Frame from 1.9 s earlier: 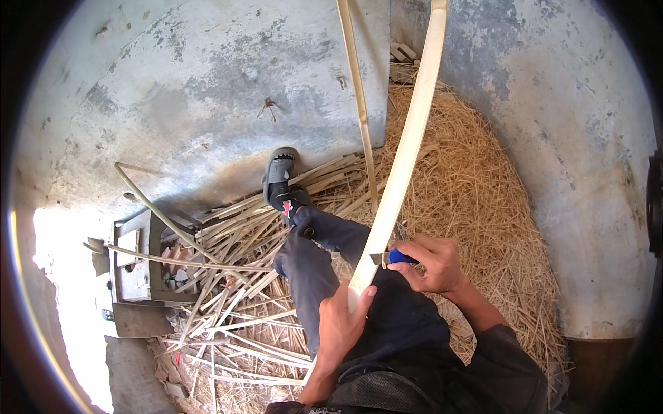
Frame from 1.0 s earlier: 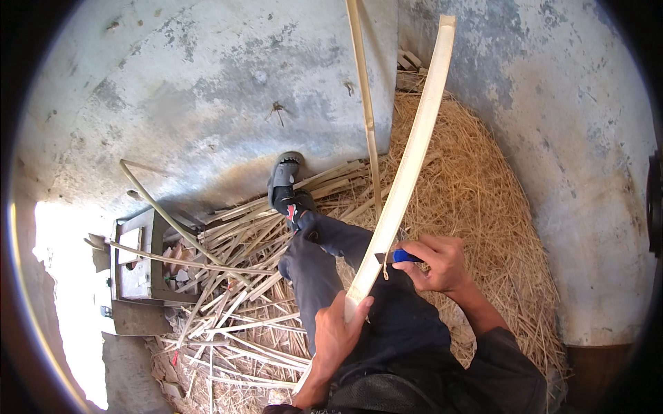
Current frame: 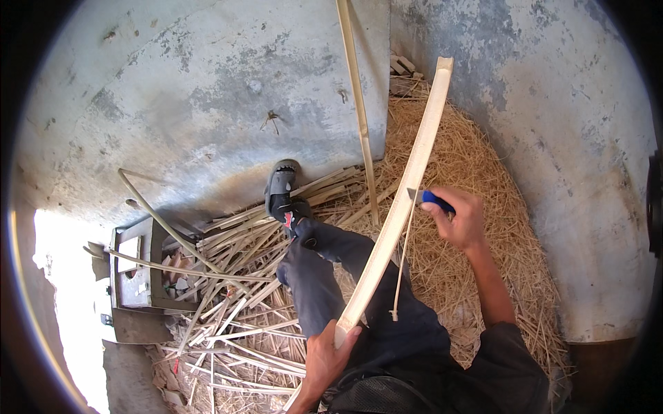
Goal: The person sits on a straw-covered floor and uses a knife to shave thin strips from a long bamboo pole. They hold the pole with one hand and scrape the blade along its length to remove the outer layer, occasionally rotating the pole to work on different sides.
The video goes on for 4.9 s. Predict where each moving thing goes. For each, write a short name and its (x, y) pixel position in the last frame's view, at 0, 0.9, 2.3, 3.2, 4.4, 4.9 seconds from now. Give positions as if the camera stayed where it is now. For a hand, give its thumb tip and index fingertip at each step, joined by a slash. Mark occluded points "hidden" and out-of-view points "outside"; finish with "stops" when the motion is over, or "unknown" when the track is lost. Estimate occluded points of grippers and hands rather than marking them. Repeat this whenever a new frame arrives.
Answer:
long split bamboo slat: (390, 236) (400, 278) (415, 184) (413, 195) (404, 204) (400, 196)
blue utility knife: (432, 199) (504, 127) (426, 218) (408, 264) (420, 240) (416, 260)
left hand: (359, 329)/(343, 332) (357, 355)/(344, 355) (383, 283)/(371, 282) (392, 279)/(370, 274) (383, 282)/(362, 286) (379, 289)/(358, 292)
right hand: (424, 203)/(429, 192) (492, 118)/(496, 121) (395, 230)/(395, 207) (398, 275)/(402, 254) (419, 240)/(426, 227) (406, 265)/(414, 251)

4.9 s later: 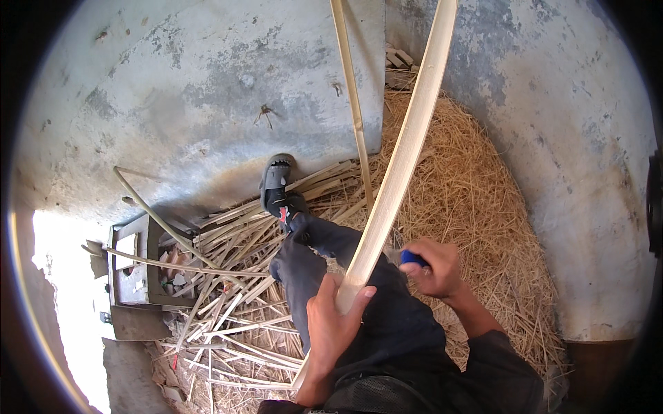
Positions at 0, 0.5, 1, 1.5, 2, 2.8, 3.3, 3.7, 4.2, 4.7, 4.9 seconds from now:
long split bamboo slat: (394, 191) (390, 191) (396, 195) (388, 208) (387, 238) (387, 264) (384, 258) (382, 229) (382, 179) (378, 172) (380, 178)
blue utility knife: (409, 258) (382, 273) (393, 265) (386, 269) (434, 202) (466, 150) (476, 163) (469, 177) (427, 215) (379, 257) (374, 261)
left hand: (371, 287)/(349, 290) (372, 279)/(357, 279) (372, 283)/(357, 287) (363, 292)/(348, 297) (356, 322)/(340, 325) (348, 342)/(334, 341) (333, 336)/(322, 336) (344, 305)/(335, 307) (347, 268)/(357, 270) (349, 267)/(358, 263) (356, 268)/(354, 256)
right hand: (399, 263)/(407, 248) (377, 282)/(383, 263) (385, 274)/(393, 259) (382, 273)/(390, 259) (430, 200)/(434, 196) (458, 144)/(461, 146) (477, 144)/(466, 146) (467, 158)/(454, 155) (412, 216)/(402, 206) (374, 269)/(378, 251) (370, 270)/(373, 253)

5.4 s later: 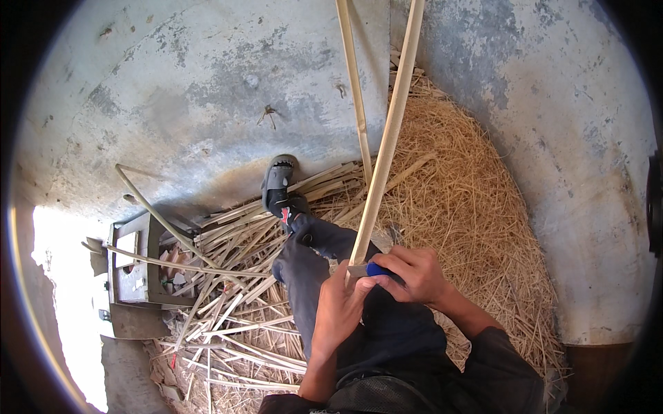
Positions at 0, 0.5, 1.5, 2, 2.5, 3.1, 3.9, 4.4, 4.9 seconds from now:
long split bamboo slat: (379, 181) (384, 187) (398, 227) (397, 258) (379, 218) (404, 199) (395, 220) (396, 239) (410, 215)
blue utility knife: (374, 269) (373, 268) (436, 192) (480, 138) (436, 206) (387, 267) (412, 231) (447, 189) (445, 196)
left hand: (373, 274)/(366, 272) (366, 271)/(362, 283) (362, 298)/(365, 312) (351, 326)/(349, 337) (343, 297)/(341, 304) (371, 282)/(359, 283) (365, 295)/(354, 296) (352, 318)/(346, 320) (378, 288)/(372, 281)
right hand: (373, 279)/(376, 260) (373, 276)/(378, 260) (419, 202)/(427, 192) (470, 132)/(473, 131) (426, 208)/(429, 201) (380, 277)/(388, 260) (403, 237)/(414, 226) (437, 190)/(444, 186) (432, 203)/(443, 190)

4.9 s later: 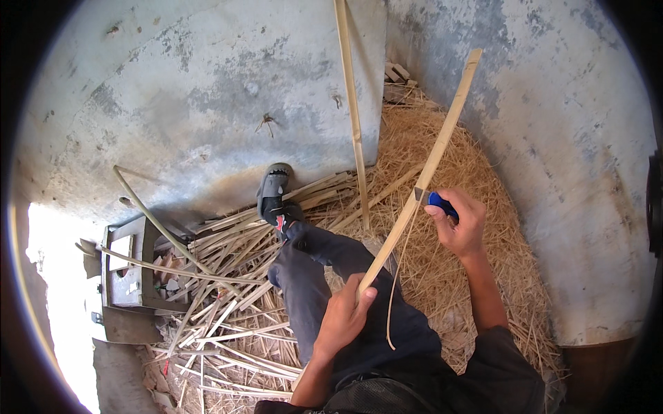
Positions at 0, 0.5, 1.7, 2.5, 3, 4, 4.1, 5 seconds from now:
long split bamboo slat: (404, 219) (394, 254) (353, 231) (361, 245) (352, 252) (396, 232) (405, 225) (390, 192)
blue utility knife: (437, 201) (459, 176) (452, 170) (456, 143) (456, 145) (432, 210) (443, 202) (405, 242)
left hand: (374, 290)/(368, 284) (368, 310)/(356, 317) (334, 305)/(317, 312) (333, 309)/(311, 315) (316, 318)/(297, 320) (340, 292)/(363, 306) (335, 298)/(356, 300) (344, 280)/(353, 286)
right hand: (425, 207)/(436, 195) (447, 174)/(452, 170) (438, 165)/(437, 166) (438, 134)/(436, 136) (444, 150)/(439, 154) (412, 204)/(397, 206) (424, 194)/(410, 196) (397, 249)/(402, 233)

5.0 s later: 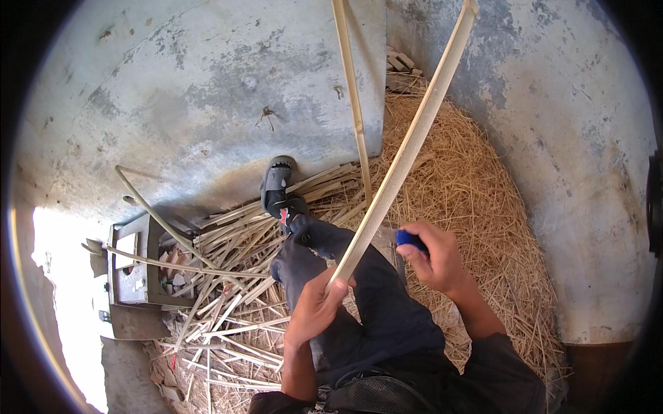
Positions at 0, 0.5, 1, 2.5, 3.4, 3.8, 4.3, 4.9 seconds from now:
long split bamboo slat: (392, 186) (398, 180) (397, 187) (388, 247) (373, 231) (397, 203) (402, 196) (385, 185)
blue utility knife: (406, 239) (380, 251) (382, 253) (454, 149) (451, 176) (416, 233) (430, 219) (372, 270)
left hand: (343, 278)/(353, 284) (348, 266)/(359, 278) (356, 268)/(362, 282) (341, 322)/(342, 332) (320, 297)/(346, 323) (328, 275)/(370, 298) (346, 303)/(359, 312) (365, 284)/(357, 282)
right hand: (398, 247)/(404, 229) (376, 265)/(385, 243) (377, 264)/(387, 244) (443, 149)/(445, 146) (451, 164)/(441, 173) (392, 235)/(385, 228) (405, 216)/(401, 209) (366, 282)/(374, 262)

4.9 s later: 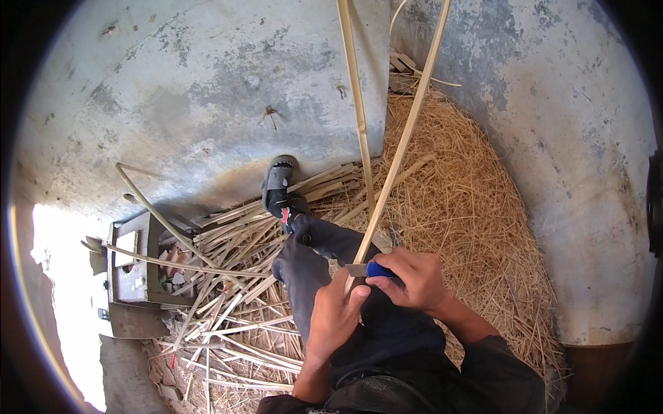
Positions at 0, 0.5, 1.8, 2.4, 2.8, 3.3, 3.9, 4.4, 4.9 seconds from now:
long split bamboo slat: (388, 184) (392, 184) (397, 197) (400, 234) (390, 264) (386, 256) (403, 233) (419, 209) (403, 194)
blue utility knife: (375, 269) (376, 267) (390, 254) (449, 177) (466, 148) (470, 175) (435, 206) (440, 208) (396, 261)
left hand: (368, 282)/(359, 281) (361, 275)/(359, 277) (366, 286)/(356, 291) (361, 314)/(350, 320) (349, 337)/(338, 343) (328, 326)/(335, 348) (333, 304)/(352, 332) (346, 291)/(379, 300) (372, 276)/(370, 282)
right hand: (370, 281)/(377, 261) (371, 277)/(379, 259) (382, 265)/(391, 248) (440, 181)/(442, 178) (459, 144)/(461, 144) (469, 147)/(459, 158) (421, 195)/(407, 191) (417, 200)/(403, 191) (389, 271)/(395, 254)

